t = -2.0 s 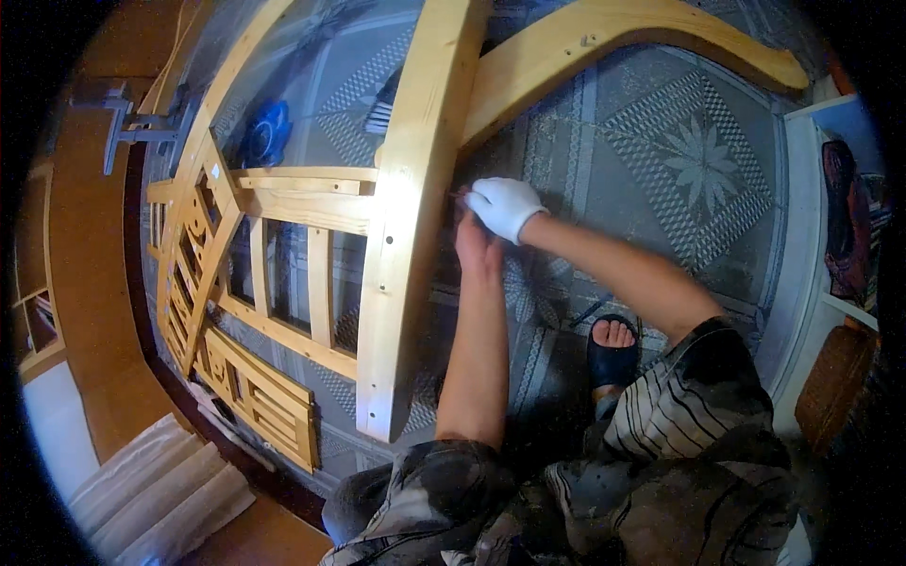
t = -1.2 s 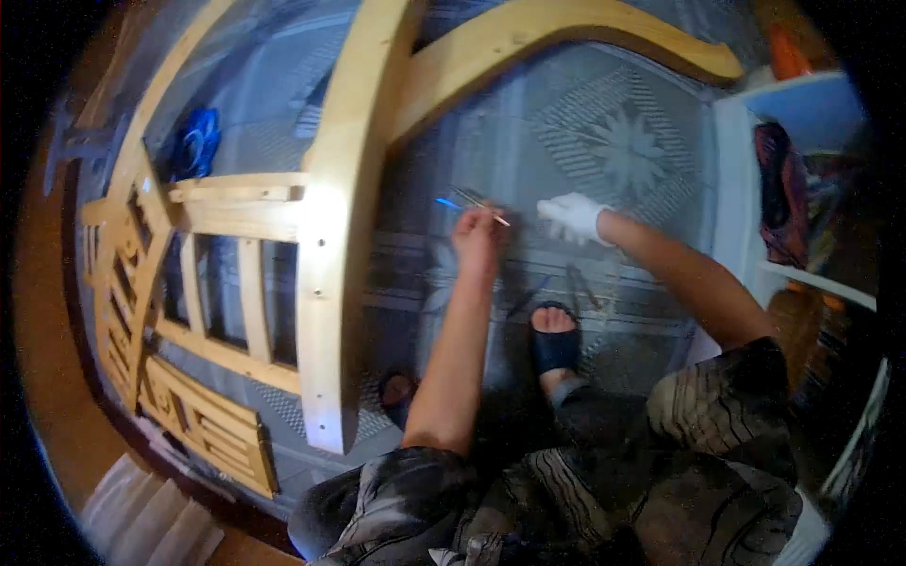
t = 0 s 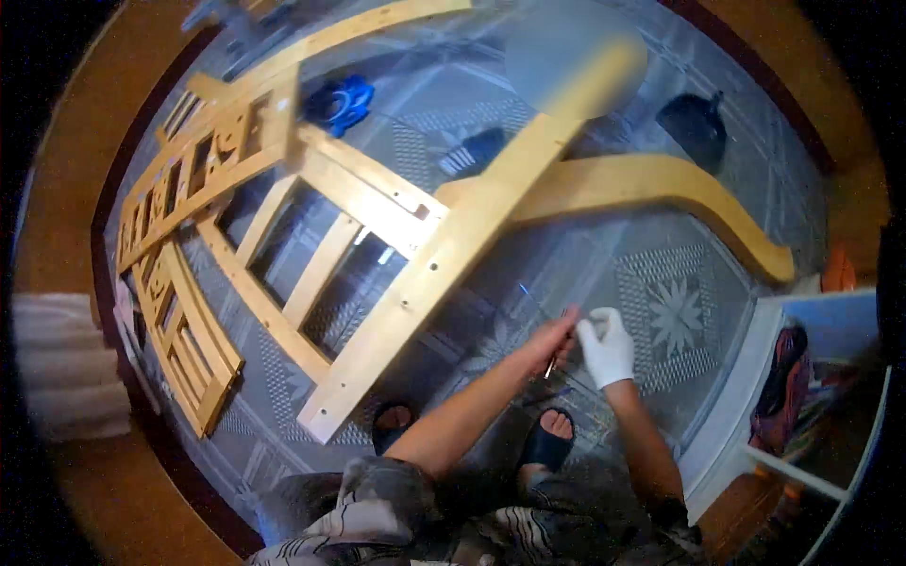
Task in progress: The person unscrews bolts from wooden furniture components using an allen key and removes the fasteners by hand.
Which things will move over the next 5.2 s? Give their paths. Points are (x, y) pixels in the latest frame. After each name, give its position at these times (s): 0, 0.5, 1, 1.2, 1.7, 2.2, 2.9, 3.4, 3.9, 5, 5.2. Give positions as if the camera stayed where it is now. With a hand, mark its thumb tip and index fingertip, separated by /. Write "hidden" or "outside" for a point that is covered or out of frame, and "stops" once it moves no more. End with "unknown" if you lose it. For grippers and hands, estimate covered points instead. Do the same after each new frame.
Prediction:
straight thick wooden beam: (460, 243) (460, 243) (438, 272) (432, 274) (488, 272) (482, 290) (487, 286) (477, 266) (527, 257) (527, 175) (527, 175)
ladder-like wooden frame: (304, 241) (304, 241) (311, 240) (310, 240) (310, 239) (301, 234) (288, 218) (275, 219) (278, 219) (279, 221) (267, 217)
bunch of long metal bolts: (553, 361) (337, 277) (311, 368) (312, 368) (304, 370) (294, 366) (276, 344) (265, 330) hidden (270, 338) (258, 342)
left hand: (571, 307)/(579, 337) (347, 290)/(351, 300) (322, 357)/(326, 362) (321, 352)/(328, 356) (315, 352)/(324, 354) (307, 350)/(315, 351) (288, 325)/(297, 327) (274, 316)/(283, 321) (278, 313)/(286, 324) (279, 324)/(289, 332) (267, 330)/(277, 337)
right hand: (582, 325)/(594, 319) (502, 289)/(503, 269) (425, 346)/(384, 316) (418, 345)/(382, 315) (505, 260)/(476, 262) (479, 269)/(438, 263) (498, 267)/(466, 260) (487, 261)/(466, 252) (568, 242)/(516, 242) (418, 201)/(424, 221) (399, 175)/(399, 179)

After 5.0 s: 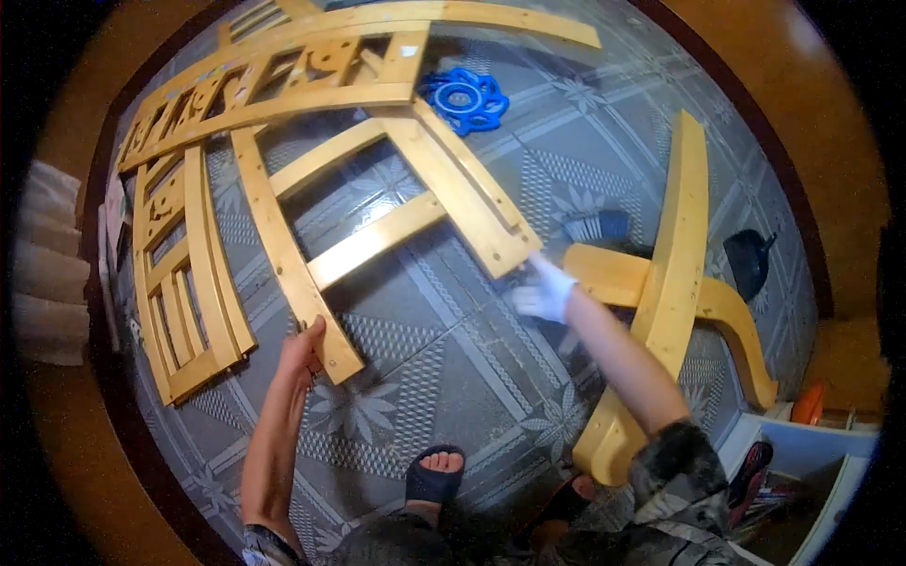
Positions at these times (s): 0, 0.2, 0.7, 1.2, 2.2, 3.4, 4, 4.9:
straight thick wooden beam: (674, 290) (674, 290) (674, 290) (674, 290) (674, 290) (674, 319) (657, 311) (684, 154)
ladder-like wooden frame: (354, 195) (352, 187) (374, 116) (395, 139) (404, 157) (403, 146) stops
bunch of long metal bolts: (300, 330) (292, 336) (301, 293) (343, 274) (387, 278) (473, 378) (543, 438) hidden
left hand: (318, 319)/(323, 329) (311, 326)/(317, 336) (317, 268)/(318, 282) (369, 270)/(355, 290) (408, 281)/(400, 299) (493, 377)/(482, 392) (558, 458)/(544, 454) (432, 420)/(418, 439)
right hand: (536, 247)/(525, 266) (536, 216)/(525, 217) (588, 133)/(576, 130) (585, 180)/(587, 188) (491, 248)/(492, 248) (635, 370)/(643, 354) (598, 454)/(590, 430) (675, 212)/(664, 214)

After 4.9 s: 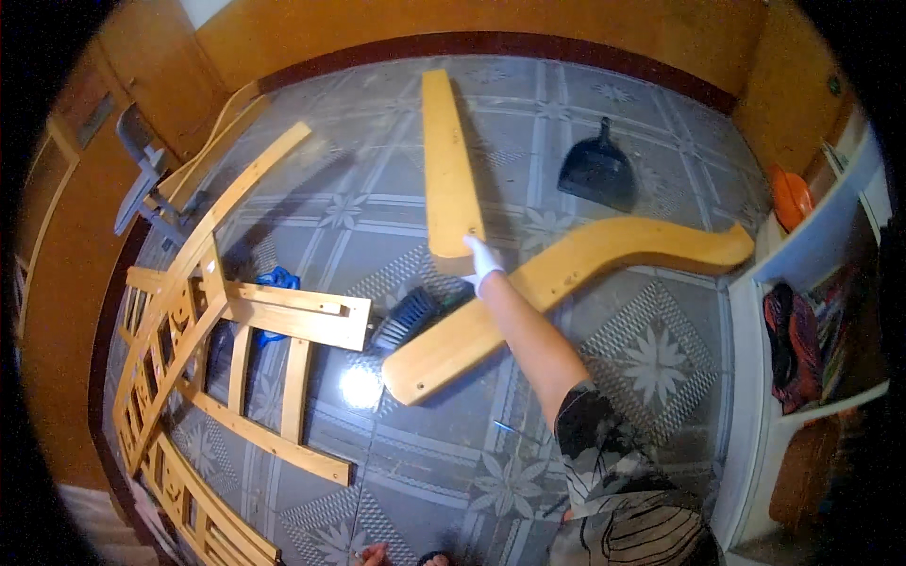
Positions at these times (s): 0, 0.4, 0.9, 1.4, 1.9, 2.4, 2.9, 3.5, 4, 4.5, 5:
bunch of long metal bolts: hidden hidden (394, 557) (476, 546) (472, 548) (441, 531) (445, 528) (449, 526) outside hidden hidden
left hand: (381, 548)/(377, 565) outside (419, 556)/(421, 555) (497, 551)/(502, 547) (486, 548)/(491, 545) (455, 533)/(460, 531) (466, 535)/(468, 531) (472, 531)/(477, 528) outside unknown
right hand: (465, 236)/(470, 240) (491, 233)/(490, 235) (488, 284)/(491, 284) (572, 497)/(568, 492) (518, 436)/(526, 429) (681, 437)/(678, 432) (797, 422)/(805, 418) (535, 440)/(536, 435) (661, 495)/(678, 484) outside unknown

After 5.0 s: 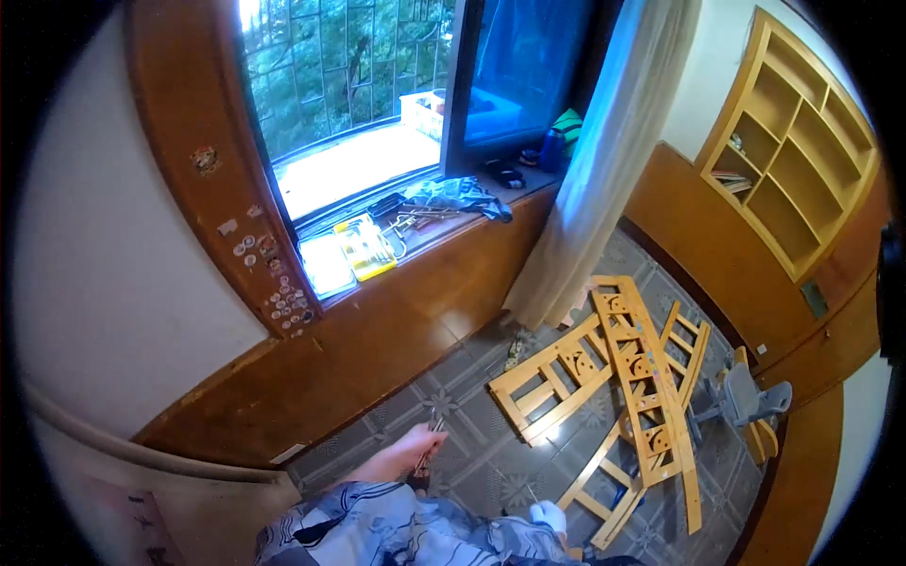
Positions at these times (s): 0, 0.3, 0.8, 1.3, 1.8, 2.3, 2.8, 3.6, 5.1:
bunch of long metal bolts: (432, 429) (447, 288) (428, 227) (421, 210) stops
allen key: hidden (511, 433) (501, 243) (423, 226) (361, 238) (362, 249) (360, 242) hidden hidden
left hand: (447, 434)/(442, 437) (445, 299)/(438, 296) (444, 239)/(440, 224) (401, 250)/(395, 242) (363, 273)/(358, 264) (372, 270)/(364, 261) (375, 272)/(370, 261) (372, 271)/(367, 261) (355, 280)/(356, 278)
right hand: (533, 508)/(536, 510) (516, 445)/(519, 447) (509, 256)/(505, 258) (430, 231)/(425, 231) (374, 246)/(360, 241) (377, 251)/(361, 249) (372, 248)/(361, 241) (360, 251)/(353, 242) (383, 254)/(390, 259)

